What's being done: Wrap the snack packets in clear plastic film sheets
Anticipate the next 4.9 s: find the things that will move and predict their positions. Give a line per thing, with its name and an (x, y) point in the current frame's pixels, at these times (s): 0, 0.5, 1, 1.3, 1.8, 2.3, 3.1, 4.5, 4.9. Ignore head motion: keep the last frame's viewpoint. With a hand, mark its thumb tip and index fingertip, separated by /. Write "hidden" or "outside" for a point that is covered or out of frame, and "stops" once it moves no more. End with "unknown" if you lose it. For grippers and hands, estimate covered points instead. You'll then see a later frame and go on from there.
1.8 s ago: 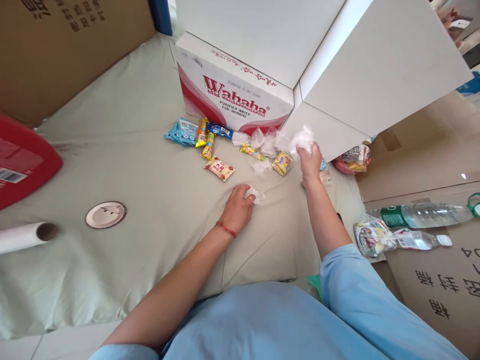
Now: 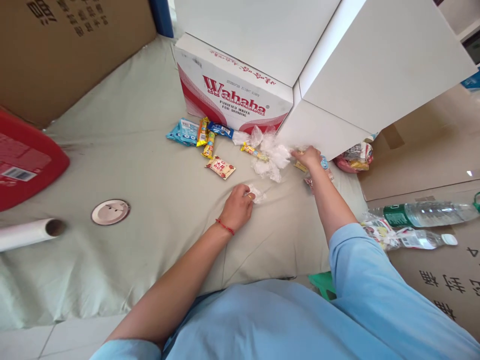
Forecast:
clear plastic film sheet: (255, 194) (255, 194) (257, 193) (256, 191) (263, 195) (261, 192) (271, 195) (254, 199) (250, 205)
square yellow snack packet: (301, 163) (293, 155) (299, 158) (304, 157) stops
crumpled plastic film wad: (277, 157) (267, 169) (266, 173) stops
left hand: (249, 200)/(255, 201) (249, 199)/(254, 201) (249, 200)/(254, 201) (249, 198)/(255, 197) (251, 197)/(253, 197) (254, 197)/(251, 197) (261, 202)/(260, 201) (240, 179)/(230, 187) (239, 181)/(231, 190)
right hand: (297, 155)/(297, 149) (277, 157)/(271, 152) (300, 164)/(301, 154) (303, 159)/(305, 153) (271, 195)/(271, 197) (269, 197)/(270, 195) (286, 192)/(286, 194) (274, 198)/(275, 198) (265, 210)/(265, 188)

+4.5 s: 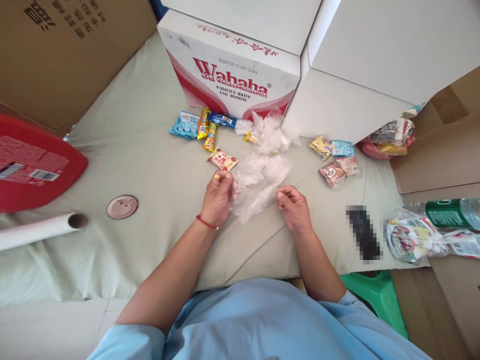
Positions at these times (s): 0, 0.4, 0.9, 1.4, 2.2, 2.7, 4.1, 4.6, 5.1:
clear plastic film sheet: (255, 195) (250, 201) (246, 189) (239, 196) (220, 214) (237, 221) (220, 233) (236, 236) (235, 216)
left hand: (236, 174)/(229, 181) (234, 176)/(229, 185) (205, 161)/(202, 173) (199, 162)/(191, 166) (215, 213)/(207, 216) (216, 216)/(209, 223) (176, 280)/(185, 261) (188, 235)/(191, 228) (192, 233)/(198, 235)
right hand: (278, 194)/(279, 193) (266, 207)/(269, 182) (281, 199)/(282, 192) (267, 208)/(264, 202) (266, 207)/(261, 207) (253, 214)/(255, 216) (262, 185)/(259, 184) (251, 185)/(246, 178) (231, 238)/(221, 232)

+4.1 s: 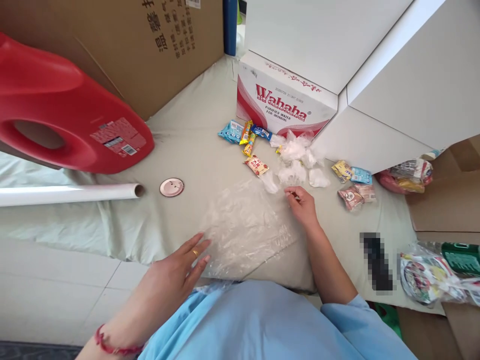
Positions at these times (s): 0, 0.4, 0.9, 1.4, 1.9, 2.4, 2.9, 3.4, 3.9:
clear plastic film sheet: (246, 228) (258, 234) (264, 214) (264, 220) (255, 220) (250, 218) (252, 223) (252, 219) (255, 222)
crumpled plastic film wad: (319, 178) (319, 178) (319, 178) (319, 178) (319, 178) (319, 178) (333, 233) (331, 179) (312, 158)
left hand: (205, 260)/(211, 246) (220, 223)/(221, 218) (224, 222)/(226, 225) (228, 231)/(232, 230) (198, 221)/(206, 218) (257, 227)/(265, 224) (246, 230)/(253, 209) stops
right hand: (289, 193)/(284, 192) (278, 191)/(274, 185) (260, 232)/(251, 226) (228, 261)/(213, 251) (235, 262)/(215, 254) unknown

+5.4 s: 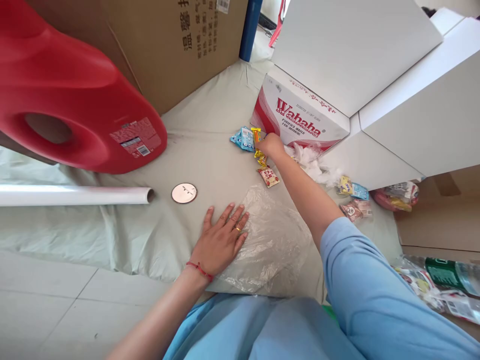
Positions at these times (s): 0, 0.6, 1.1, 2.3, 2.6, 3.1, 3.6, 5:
yellow snack bars: (258, 146) (264, 145) hidden (306, 241) (268, 235) (258, 243) (263, 234) (271, 234)
left hand: (246, 232)/(250, 215) (245, 232)/(251, 216) (244, 232)/(250, 216) (245, 239)/(249, 217) (245, 239)/(249, 217) (242, 241)/(248, 218) (237, 247)/(241, 225) (230, 246)/(235, 224)
right hand: (256, 142)/(263, 144) (264, 157)/(267, 153) unknown

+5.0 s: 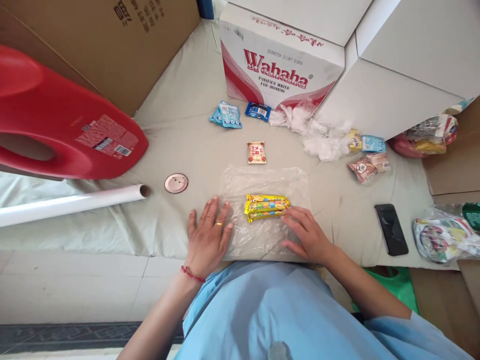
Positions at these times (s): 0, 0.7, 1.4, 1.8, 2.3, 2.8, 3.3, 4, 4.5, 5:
clear plastic film sheet: (263, 208) (265, 202) (261, 196) (260, 194) (261, 197) (249, 200) (258, 205) (273, 208) (269, 212) (256, 204)
yellow snack bars: (266, 207) (266, 207) (267, 206) (265, 205) (269, 206) (263, 206) (259, 205) (265, 205) (266, 210) (255, 205)
left hand: (228, 224)/(229, 204) (220, 217)/(225, 219) (219, 184)/(218, 197) (240, 221)/(247, 212) (263, 209)/(271, 201) (260, 210)/(268, 207) (217, 186)/(215, 179) (269, 212)/(270, 209) (274, 224)/(272, 206) (268, 231)/(273, 214)
right hand: (281, 242)/(277, 220) (301, 216)/(298, 218) (279, 196)/(275, 187) (277, 191)/(274, 194) (269, 178)/(271, 167) (268, 206)/(259, 203) (269, 216)/(252, 209) (268, 228)/(256, 223) (296, 217)/(298, 212) (263, 197)/(260, 198)

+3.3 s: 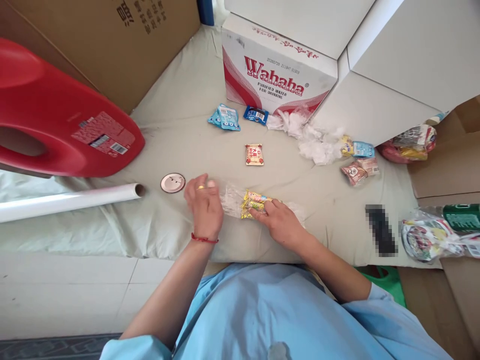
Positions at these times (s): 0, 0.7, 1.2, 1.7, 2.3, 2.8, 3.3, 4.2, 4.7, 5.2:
clear plastic film sheet: (257, 205) (270, 208) (266, 212) (254, 204) (255, 202) (359, 196) (366, 191) (376, 185) stops
yellow snack bars: (257, 206) (263, 206) (263, 211) (252, 205) (255, 202) (359, 195) (366, 191) (376, 185) stops
clear plastic film sheet: (307, 150) (307, 150) (307, 150) (307, 150) (307, 150) (307, 150) (307, 150) (321, 174) (299, 174) (296, 161)
left hand: (216, 186)/(214, 179) (267, 212)/(267, 209) (271, 225)/(270, 207) (266, 232)/(270, 215) (232, 230)/(241, 226) (241, 227)/(247, 224) (242, 226)/(247, 224) (250, 216)/(251, 208) (267, 173)/(260, 176) (269, 177)/(259, 179)
right hand: (266, 217)/(250, 210) (266, 228)/(253, 223) (292, 218)/(295, 213) (260, 198)/(258, 199) (251, 213)/(251, 201) (376, 192)/(365, 194) unknown

